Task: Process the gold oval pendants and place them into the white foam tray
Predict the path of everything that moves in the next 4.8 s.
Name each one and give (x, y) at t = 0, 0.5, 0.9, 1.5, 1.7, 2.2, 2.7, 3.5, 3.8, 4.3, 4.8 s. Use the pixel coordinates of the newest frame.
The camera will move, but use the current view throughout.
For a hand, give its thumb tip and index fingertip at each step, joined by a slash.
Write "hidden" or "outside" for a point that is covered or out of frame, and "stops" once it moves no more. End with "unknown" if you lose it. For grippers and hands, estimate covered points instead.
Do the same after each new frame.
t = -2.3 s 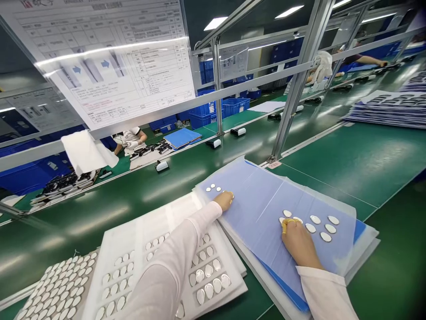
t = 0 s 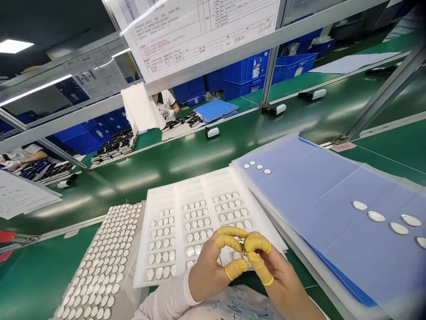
gold oval pendant: (241, 246) (236, 244) (234, 243) (232, 241) (231, 238) (229, 243) (227, 244) (186, 222) hidden hidden hidden
gold oval pendant: (244, 247) (241, 249) (238, 247) (235, 245) (234, 244) (246, 250) (245, 250) (244, 243) (241, 239) (239, 240) (237, 244)
left hand: (246, 261)/(240, 254) (236, 256)/(235, 234) (234, 256)/(246, 249) (237, 246)/(230, 242) (238, 248)/(231, 242) (228, 260)/(230, 241) (227, 262)/(228, 242) (188, 226)/(190, 218) (153, 218)/(155, 217) (147, 216)/(153, 216) (161, 217)/(163, 217)
right hand: (250, 253)/(246, 258) (249, 244)/(236, 247) (236, 249)/(238, 254) (236, 251)/(225, 235) (235, 253)/(228, 244) (247, 260)/(249, 245) (245, 258)/(246, 243) (244, 250)/(245, 237) (240, 247)/(242, 234) (240, 248)/(241, 235) (237, 250)/(239, 238)

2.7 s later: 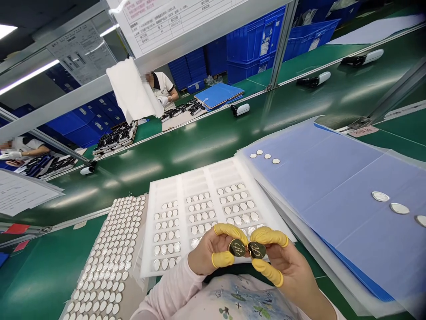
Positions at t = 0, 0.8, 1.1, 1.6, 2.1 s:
gold oval pendant: (238, 248) (193, 216) hidden hidden hidden
gold oval pendant: (256, 250) (255, 240) (251, 236) (250, 238) (248, 243)
left hand: (236, 263)/(236, 239) (192, 220)/(194, 211) (157, 211)/(158, 210) (151, 209)/(157, 209) (164, 210)/(167, 211)
right hand: (255, 257)/(256, 241) (252, 246)/(253, 233) (248, 244)/(250, 230) (248, 244)/(249, 232) (246, 247)/(248, 236)

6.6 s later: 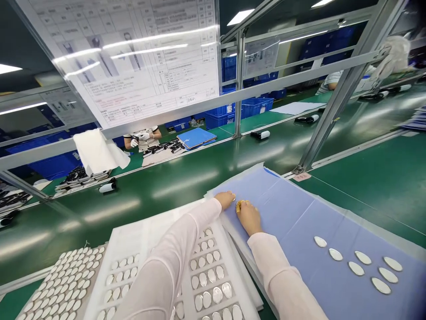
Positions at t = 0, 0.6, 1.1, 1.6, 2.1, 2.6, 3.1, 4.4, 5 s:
gold oval pendant: hidden (218, 230) (174, 272) (160, 295) (166, 301) (170, 297) hidden hidden hidden
gold oval pendant: hidden (229, 204) (177, 270) (167, 294) (171, 296) (170, 298) (185, 282) outside outside
right hand: (236, 208)/(238, 204) (224, 207)/(226, 204) (182, 276)/(178, 288) (169, 299)/(166, 312) (165, 300)/(169, 312) (176, 303)/(160, 290) (188, 288)/(177, 273) outside/(195, 315) outside

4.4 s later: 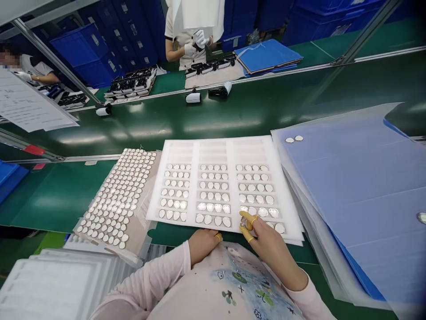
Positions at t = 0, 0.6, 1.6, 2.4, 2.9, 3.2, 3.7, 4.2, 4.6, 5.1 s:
gold oval pendant: hidden hidden (219, 250) (222, 216) (223, 209) (222, 211) (229, 177) (229, 177) (217, 172) (213, 173)
gold oval pendant: (244, 221) (241, 222) (240, 219) (240, 220) (245, 218) (249, 217) (243, 210) (235, 200) hidden hidden
left hand: (214, 243)/(217, 242) (218, 246)/(220, 242) (216, 251)/(214, 253) (216, 214)/(213, 221) (218, 209)/(215, 213) (217, 209)/(215, 214) (222, 207)/(221, 211) (214, 200)/(218, 200) (212, 194)/(217, 195) (209, 195)/(215, 196)
right hand: (247, 226)/(241, 217) (245, 225)/(240, 223) (246, 223)/(245, 230) (246, 226)/(242, 227) (243, 213)/(247, 225) (250, 209)/(246, 219) (246, 200)/(246, 216) (238, 201)/(237, 205) (224, 177)/(229, 179) (219, 175)/(222, 178)

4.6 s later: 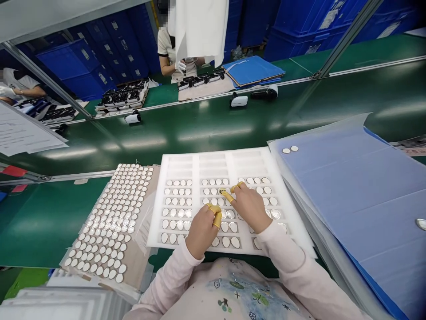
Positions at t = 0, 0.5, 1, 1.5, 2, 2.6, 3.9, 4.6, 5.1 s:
gold oval pendant: (222, 191) (218, 193) (225, 228) (237, 235) (248, 243) (249, 232) (189, 173) stops
gold oval pendant: hidden hidden hidden hidden hidden hidden (240, 219) (254, 249) (269, 252)
left hand: (218, 214)/(223, 215) (215, 216)/(221, 217) (233, 233)/(229, 236) (229, 224)/(233, 244) (238, 233)/(234, 240) (243, 232)/(234, 236) (191, 175)/(189, 175) (236, 230)/(238, 233) (259, 245)/(248, 269)
right hand: (227, 193)/(232, 194) (222, 191)/(224, 193) (229, 223)/(235, 229) (237, 232)/(243, 242) (239, 234)/(247, 242) (248, 227)/(250, 241) (244, 217)/(241, 220) (253, 242)/(251, 250) (278, 245)/(267, 254)

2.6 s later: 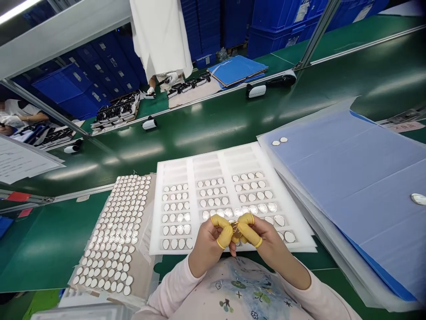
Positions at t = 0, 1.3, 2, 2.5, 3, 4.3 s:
gold oval pendant: (234, 228) (185, 177) stops
gold oval pendant: hidden (238, 216) (246, 244) (259, 245) (245, 246) (251, 232)
left hand: (234, 228)/(228, 233) (188, 179)/(185, 179) (228, 227)/(231, 230) (249, 240)/(243, 265) (254, 247)/(241, 244) (256, 238)/(242, 241)
right hand: (238, 223)/(243, 237) (241, 214)/(239, 218) (243, 237)/(245, 246) (265, 236)/(260, 248) (249, 242)/(242, 246) (256, 226)/(256, 239)

